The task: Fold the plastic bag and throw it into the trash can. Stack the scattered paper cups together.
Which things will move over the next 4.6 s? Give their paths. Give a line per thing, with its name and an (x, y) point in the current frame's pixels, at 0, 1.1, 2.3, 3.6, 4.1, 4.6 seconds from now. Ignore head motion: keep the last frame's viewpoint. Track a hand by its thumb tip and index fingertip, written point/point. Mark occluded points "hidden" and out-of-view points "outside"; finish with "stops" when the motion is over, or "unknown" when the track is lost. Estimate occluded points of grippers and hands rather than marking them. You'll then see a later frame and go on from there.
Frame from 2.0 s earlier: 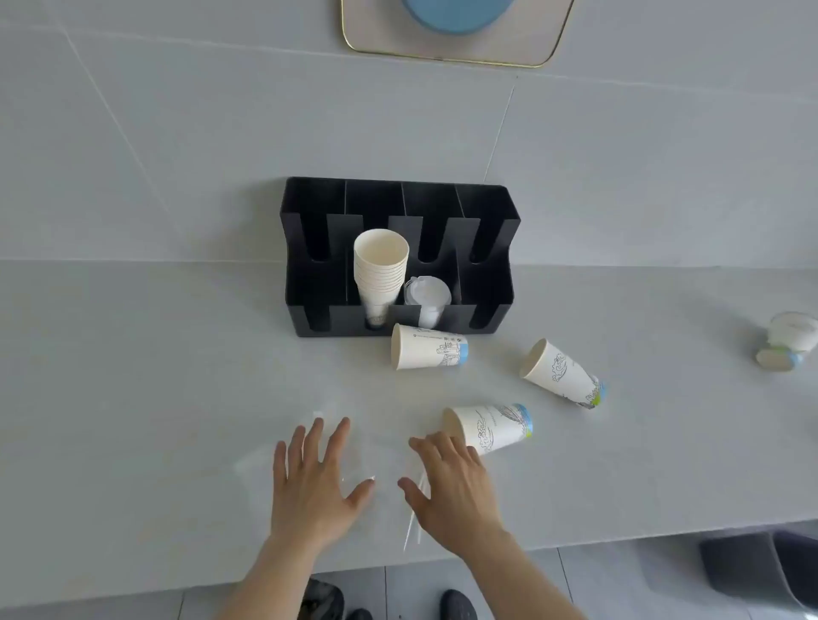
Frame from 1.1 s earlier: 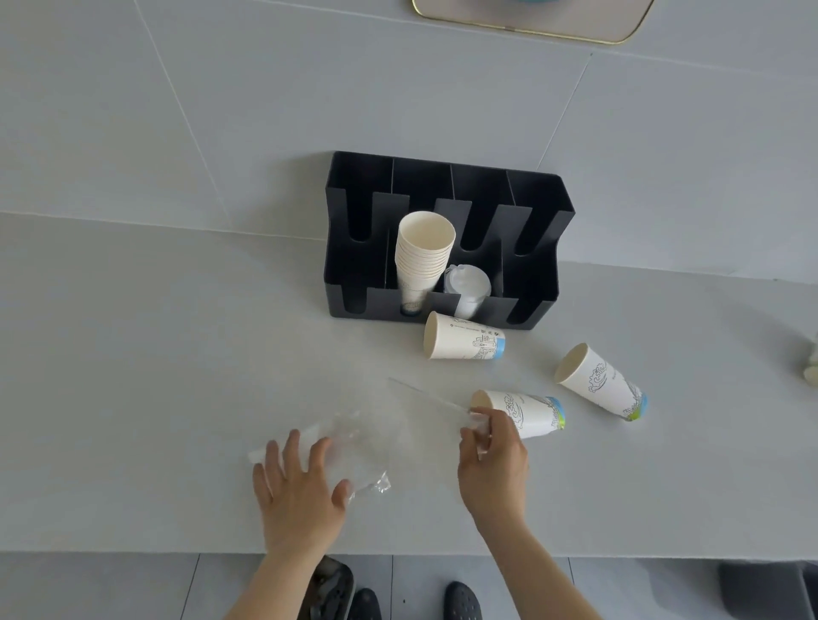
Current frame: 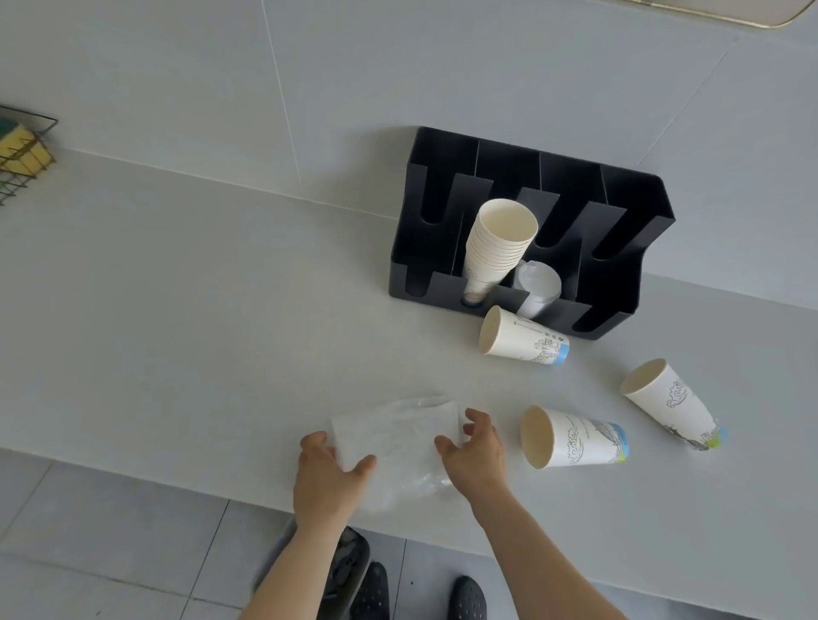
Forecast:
clear plastic bag: (397, 450) outside (288, 585) hidden hidden hidden
white printed paper cup: (574, 440) (574, 440) (574, 440) (574, 440) (574, 440) (590, 435)
left hand: (373, 457)/(324, 438) outside outside (310, 490)/(269, 427) (555, 454)/(530, 374) (584, 464)/(569, 389)
right hand: (439, 436)/(468, 412) (339, 555)/(326, 514) (318, 568)/(329, 537) (361, 497)/(368, 417) (598, 483)/(624, 429) (670, 433)/(697, 390)

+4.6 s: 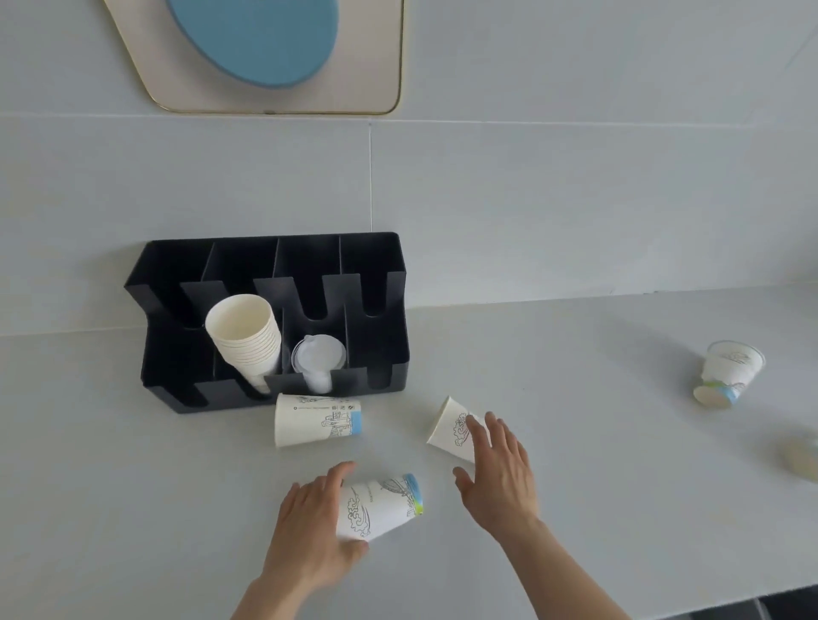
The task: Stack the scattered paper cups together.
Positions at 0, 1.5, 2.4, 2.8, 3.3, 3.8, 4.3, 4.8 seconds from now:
white printed paper cup: (378, 506) (304, 519) (284, 505) (301, 504) (361, 513) (514, 508) (633, 469) (643, 449)
white printed paper cup: (456, 431) (327, 490) (306, 491) (320, 488) hidden hidden hidden hidden
white printed paper cup: (317, 419) (317, 419) (330, 431) (348, 395) (371, 488) (524, 491) (633, 458) (642, 439)
white printed paper cup: (804, 456) (804, 456) (804, 456) (804, 456) (804, 456) (804, 456) (804, 456) outside
left hand: (366, 547)/(351, 464) (340, 537)/(298, 446) (314, 533)/(276, 455) (327, 529)/(291, 448) (390, 543)/(344, 438) (543, 550)/(526, 451) (658, 504)/(636, 422) (672, 477)/(640, 401)
right hand: (456, 474)/(471, 421) (309, 530)/(336, 463) (333, 460)/(347, 415) (316, 442)/(355, 377) (341, 532)/(392, 438) (553, 487)/(568, 463) outside outside

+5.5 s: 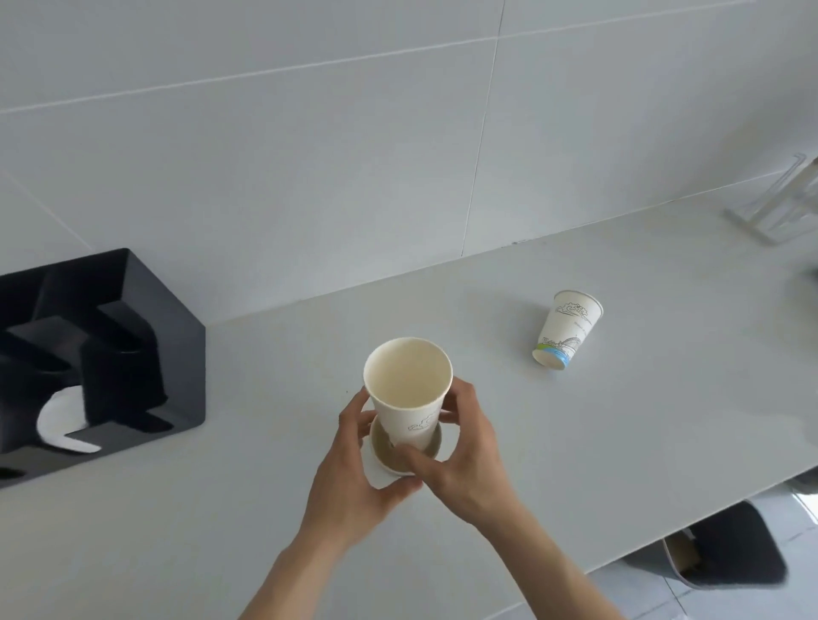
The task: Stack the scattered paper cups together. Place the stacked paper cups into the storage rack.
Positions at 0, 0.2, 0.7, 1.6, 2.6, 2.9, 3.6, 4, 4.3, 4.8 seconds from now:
white printed paper cup: (400, 460) (391, 462) (413, 424) (412, 415) (342, 455) (346, 459) (194, 488) outside outside outside
white printed paper cup: (408, 392) (394, 420) (418, 408) (417, 400) hidden hidden hidden hidden hidden hidden
white printed paper cup: (567, 329) (567, 329) (567, 329) (508, 322) (346, 432) (344, 434) (197, 443) outside outside outside
left hand: (430, 484)/(373, 393) (422, 476)/(366, 389) (440, 452)/(401, 375) (438, 439)/(400, 367) (367, 476)/(318, 403) (324, 449)/(310, 417) (145, 458)/(147, 440) outside outside outside
right hand: (399, 450)/(430, 382) (400, 459)/(419, 391) (512, 363)/(526, 356) (479, 359)/(507, 328) (363, 435)/(365, 387) (371, 431)/(361, 392) (237, 428)/(210, 412) outside outside outside

